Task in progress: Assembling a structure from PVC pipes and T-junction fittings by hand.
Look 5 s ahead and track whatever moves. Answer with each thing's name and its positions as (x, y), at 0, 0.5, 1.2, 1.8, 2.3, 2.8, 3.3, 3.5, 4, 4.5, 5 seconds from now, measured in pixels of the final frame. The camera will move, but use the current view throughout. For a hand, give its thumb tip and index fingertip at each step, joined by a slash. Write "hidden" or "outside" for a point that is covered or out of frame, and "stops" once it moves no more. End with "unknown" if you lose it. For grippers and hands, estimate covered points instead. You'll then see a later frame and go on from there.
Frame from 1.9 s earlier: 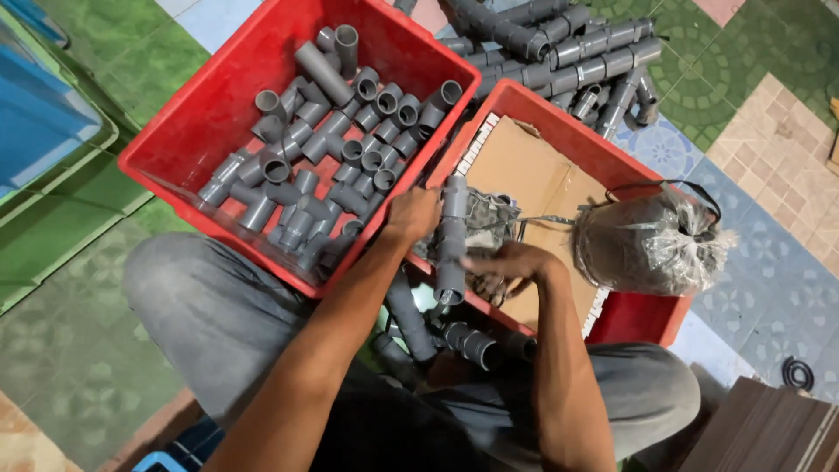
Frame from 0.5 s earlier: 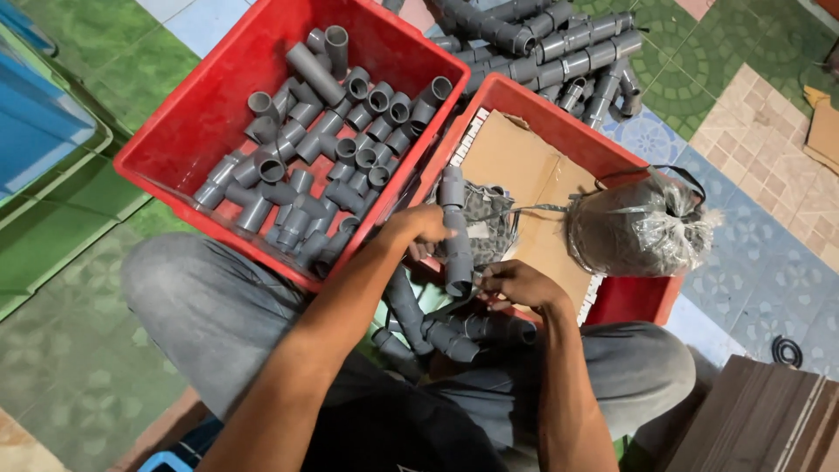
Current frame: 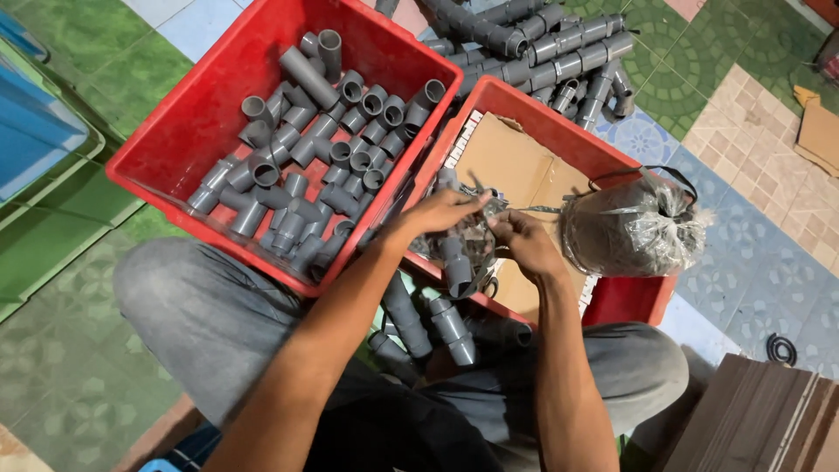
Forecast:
thin grey plastic strap: (490, 216) (523, 174) (544, 160) (500, 178) (501, 112) (469, 174) (440, 170) (428, 168) (478, 159) (534, 137) (506, 159)
short string of grey PVC fittings: (451, 330) (468, 302) (536, 275) (529, 281) (530, 285) (526, 284) (526, 284) (526, 284) (529, 274) (527, 260) (521, 268)
grey PVC pipe fitting: (448, 244) hidden hidden hidden hidden (420, 169) (461, 171) (465, 172) (552, 252) stops
grey PVC pipe fitting: (447, 181) (447, 181) (447, 181) (447, 181) (447, 181) (447, 181) (447, 181) (447, 181) (447, 181) (456, 193) (462, 201)
left hand: (481, 205)/(475, 220) (467, 196)/(471, 189) (450, 254)/(459, 240) (448, 241)/(454, 223) (440, 214)/(453, 182) (412, 188)/(425, 151) (450, 197)/(467, 157) (425, 200)/(426, 164) (465, 128)/(475, 126) (459, 191)/(465, 185) (450, 206)/(467, 181)
right hand: (486, 220)/(485, 224) (525, 188)/(517, 191) (553, 177)/(548, 174) (517, 205)/(512, 199) (501, 138)/(501, 125) (502, 172)/(497, 165) (446, 183)/(458, 170) (470, 180)/(473, 178) (481, 195)/(467, 180) (541, 152)/(532, 149) (520, 181)/(517, 180)

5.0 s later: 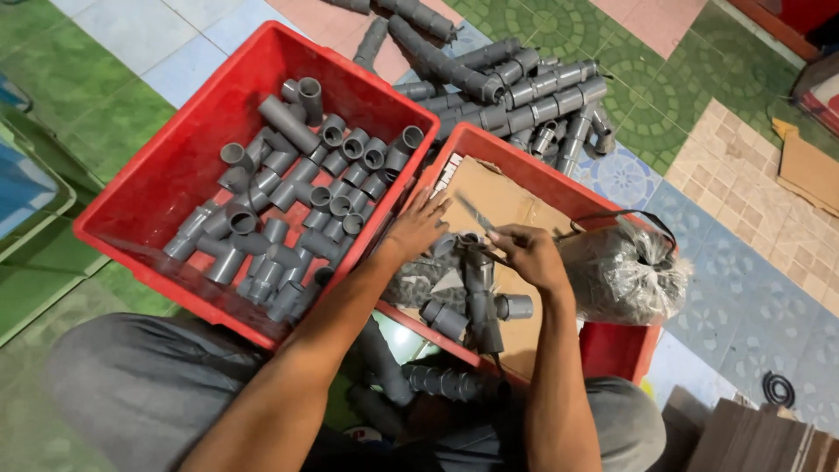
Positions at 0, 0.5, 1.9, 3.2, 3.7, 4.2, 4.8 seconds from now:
thin grey plastic strap: (476, 214) (463, 241) (472, 217) (471, 255) (472, 255) (470, 250) (431, 237)
grey PVC pipe fitting: (442, 244) (439, 231) (461, 274) (498, 290) stops
grey PVC stepped coupling: (444, 319) (444, 319) (444, 319) (421, 235) (412, 229) (427, 233) (463, 246)
left hand: (429, 250)/(446, 225) (426, 247)/(434, 211) (465, 180)/(473, 175) (414, 252)/(422, 219) (410, 249)/(418, 213) (418, 251)/(428, 215) (431, 251)/(425, 247)
right hand: (490, 237)/(488, 234) (475, 254)/(475, 247) (470, 263)/(473, 275) (500, 267)/(492, 259) (499, 270)/(494, 269) (490, 259)/(488, 255) (466, 251)/(474, 257)

